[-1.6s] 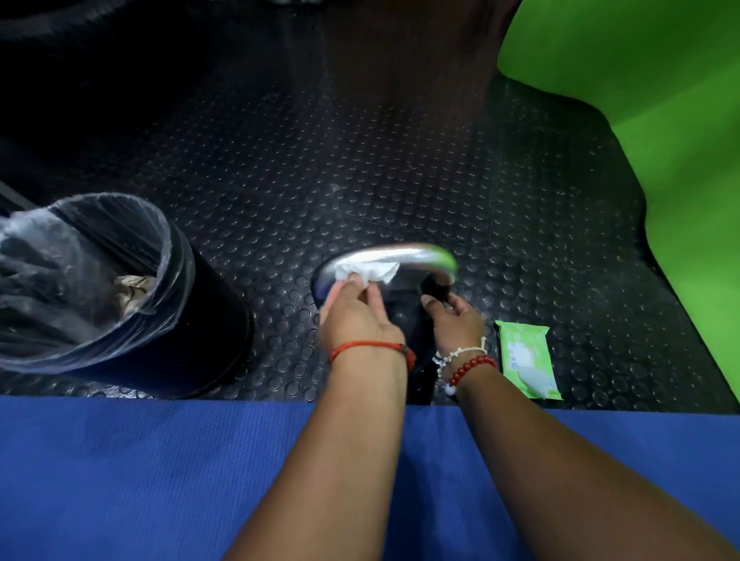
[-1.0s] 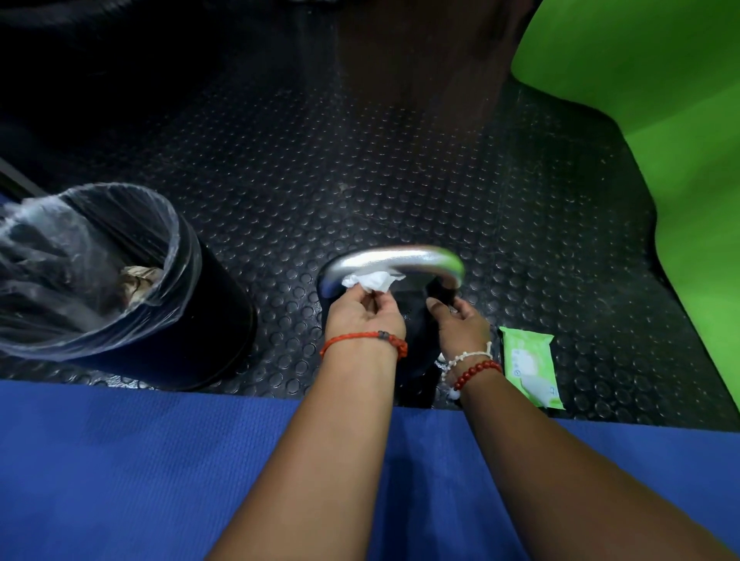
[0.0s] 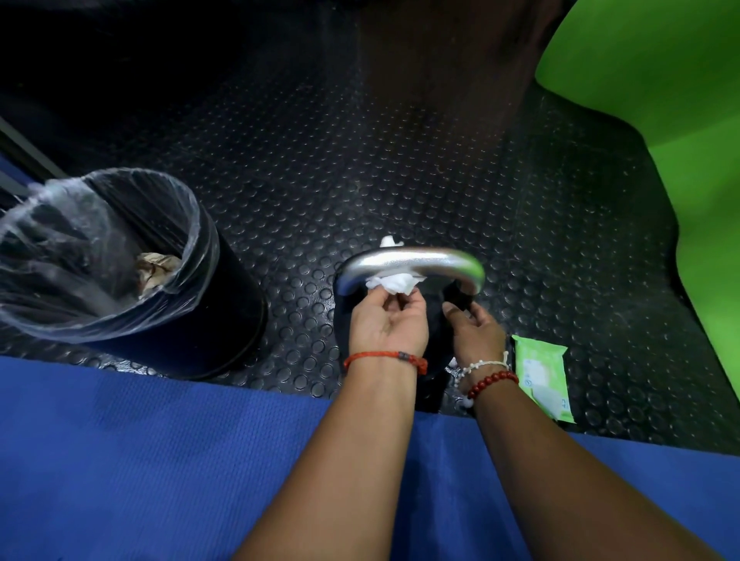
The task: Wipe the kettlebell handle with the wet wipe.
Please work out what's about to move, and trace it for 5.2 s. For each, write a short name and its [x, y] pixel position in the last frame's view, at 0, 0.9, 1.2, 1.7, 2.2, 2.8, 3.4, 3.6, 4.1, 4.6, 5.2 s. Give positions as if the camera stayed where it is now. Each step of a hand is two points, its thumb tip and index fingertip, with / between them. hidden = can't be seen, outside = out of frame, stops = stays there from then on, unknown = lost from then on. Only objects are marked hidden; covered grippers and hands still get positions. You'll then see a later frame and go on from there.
white wet wipe: [394, 282] [392, 283] [392, 282] [396, 282] [387, 286] [380, 284] [366, 241] [369, 248] [357, 256] [367, 255] [361, 259]
left hand: [399, 275]/[392, 269] [394, 275]/[388, 266] [394, 276]/[388, 267] [396, 277]/[394, 270] [385, 276]/[386, 271] [372, 277]/[373, 276] [371, 265]/[371, 266] [357, 253]/[364, 242] [338, 253]/[361, 243] [352, 241]/[377, 243] [345, 246]/[366, 245]

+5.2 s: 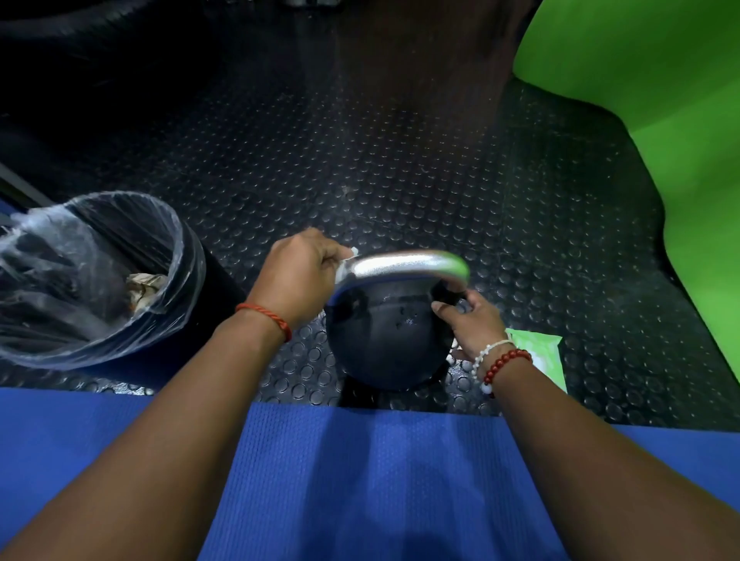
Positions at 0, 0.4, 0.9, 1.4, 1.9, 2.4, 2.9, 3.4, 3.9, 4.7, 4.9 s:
white wet wipe: [346, 265] [343, 264] [352, 260] [343, 265] [335, 270] [331, 275] [335, 270] [331, 278] [335, 292] stops
left hand: [328, 254]/[349, 251] [322, 253]/[350, 253] [330, 251]/[357, 254] [323, 261]/[343, 253] [315, 270]/[334, 255] [312, 279]/[329, 259] [323, 280]/[334, 257] [324, 285]/[328, 261] [324, 289]/[324, 273] [338, 308]/[322, 286] [341, 306]/[325, 286]

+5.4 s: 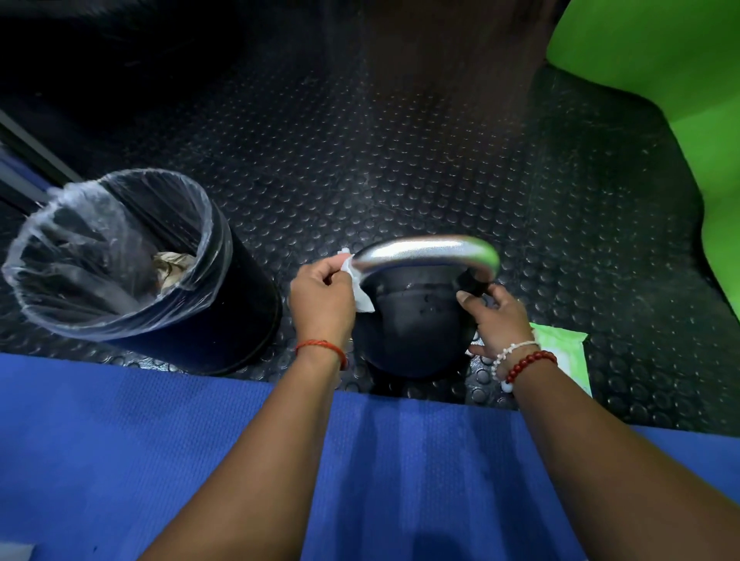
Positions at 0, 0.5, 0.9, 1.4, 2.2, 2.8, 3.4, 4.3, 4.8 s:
white wet wipe: [355, 285] [346, 275] [348, 264] [345, 268] [368, 283] [369, 290] [371, 295] [366, 298] [364, 298]
left hand: [341, 268]/[350, 251] [338, 265]/[362, 255] [341, 265]/[366, 264] [332, 262]/[349, 249] [321, 264]/[337, 237] [331, 294]/[337, 269] [330, 300]/[337, 275] [335, 306]/[352, 283] [335, 306]/[351, 283]
right hand: [458, 290]/[468, 285] [456, 293]/[463, 301] [392, 293]/[398, 270] [385, 274]/[374, 276] [382, 288]/[373, 280] [378, 288]/[366, 284] [378, 290]/[375, 277] [376, 304]/[368, 292] [374, 302]/[371, 290]

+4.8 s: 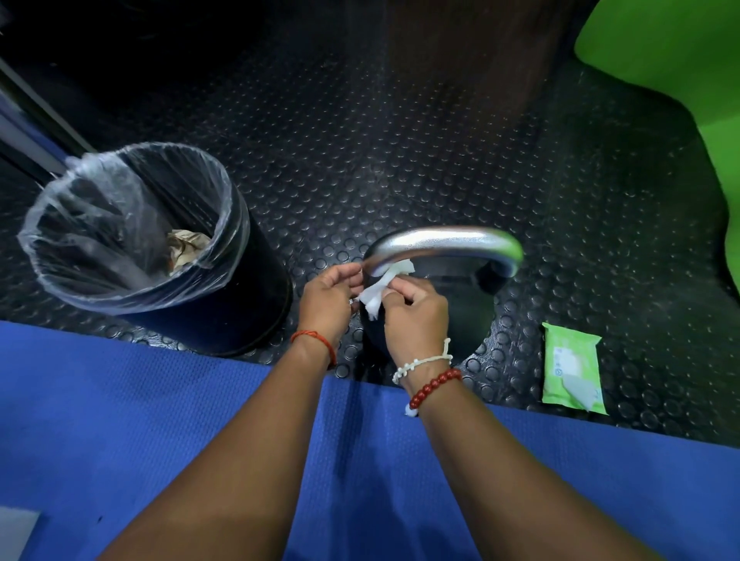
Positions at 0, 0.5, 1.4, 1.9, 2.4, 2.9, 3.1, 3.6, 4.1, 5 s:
white wet wipe: [380, 287] [380, 287] [374, 284] [377, 288] [396, 279] [395, 284] [395, 283] [394, 290] [381, 292] [381, 285]
left hand: [350, 293]/[368, 271] [351, 290]/[369, 268] [356, 288]/[365, 269] [346, 287]/[337, 284] [381, 287]/[375, 288] [379, 285]/[365, 280] [372, 283]/[368, 273] [372, 291]/[369, 274] [364, 287]/[354, 274] [361, 279]/[360, 259]
right hand: [391, 291]/[388, 279] [389, 287]/[387, 279] [380, 289]/[377, 277] [385, 292]/[374, 288] [429, 279]/[416, 277] [449, 309]/[439, 272] [449, 314]/[439, 278] [447, 313]/[440, 276] stops

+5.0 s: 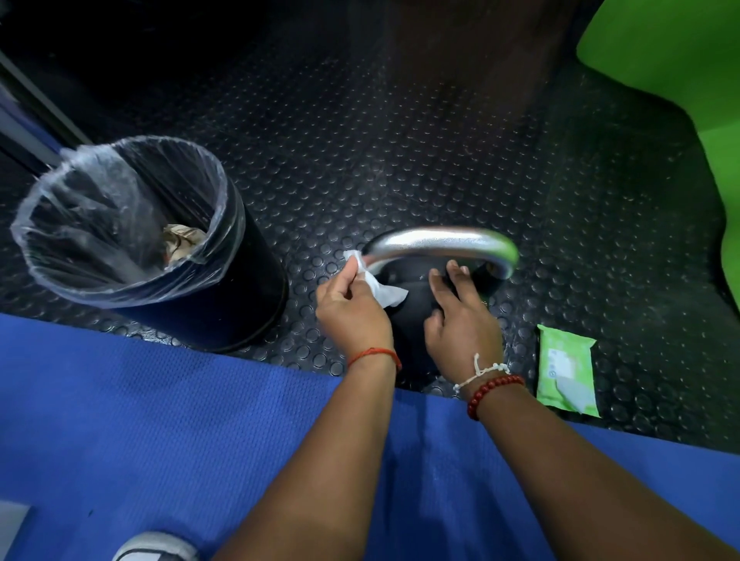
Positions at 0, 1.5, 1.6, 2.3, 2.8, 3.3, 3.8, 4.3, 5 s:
white wet wipe: [376, 285] [370, 301] [369, 302] [364, 303] [352, 293] [349, 292] [387, 266] [391, 270] [395, 276]
left hand: [356, 278]/[355, 258] [352, 293]/[358, 268] [354, 293]/[360, 267] [350, 293]/[362, 271] [348, 280]/[371, 267] [348, 281]/[372, 270] [348, 273]/[379, 271] [348, 261]/[371, 224] [354, 303]/[362, 278]
right hand: [438, 313]/[435, 277] [438, 313]/[433, 278] [437, 314]/[433, 278] [437, 314]/[435, 277] [437, 315]/[433, 279] [436, 315]/[434, 276] [436, 311]/[434, 272] [405, 291]/[383, 261] [392, 300]/[388, 291]

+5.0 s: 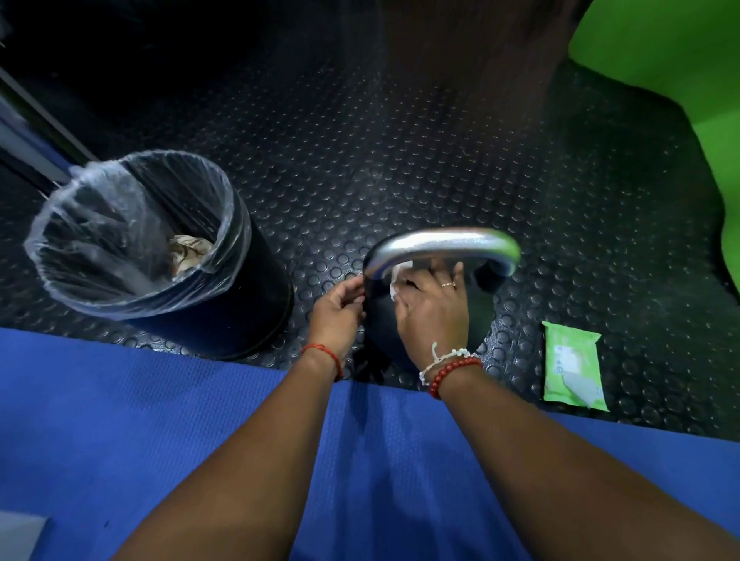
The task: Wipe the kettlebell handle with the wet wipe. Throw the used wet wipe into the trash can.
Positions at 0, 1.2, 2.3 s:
white wet wipe: [400, 278] [354, 332] [83, 202]
left hand: [360, 305]/[367, 281] [339, 341]/[354, 312] [43, 215]/[54, 206]
right hand: [398, 301]/[394, 293] [373, 341]/[364, 341] [140, 189]/[125, 205]

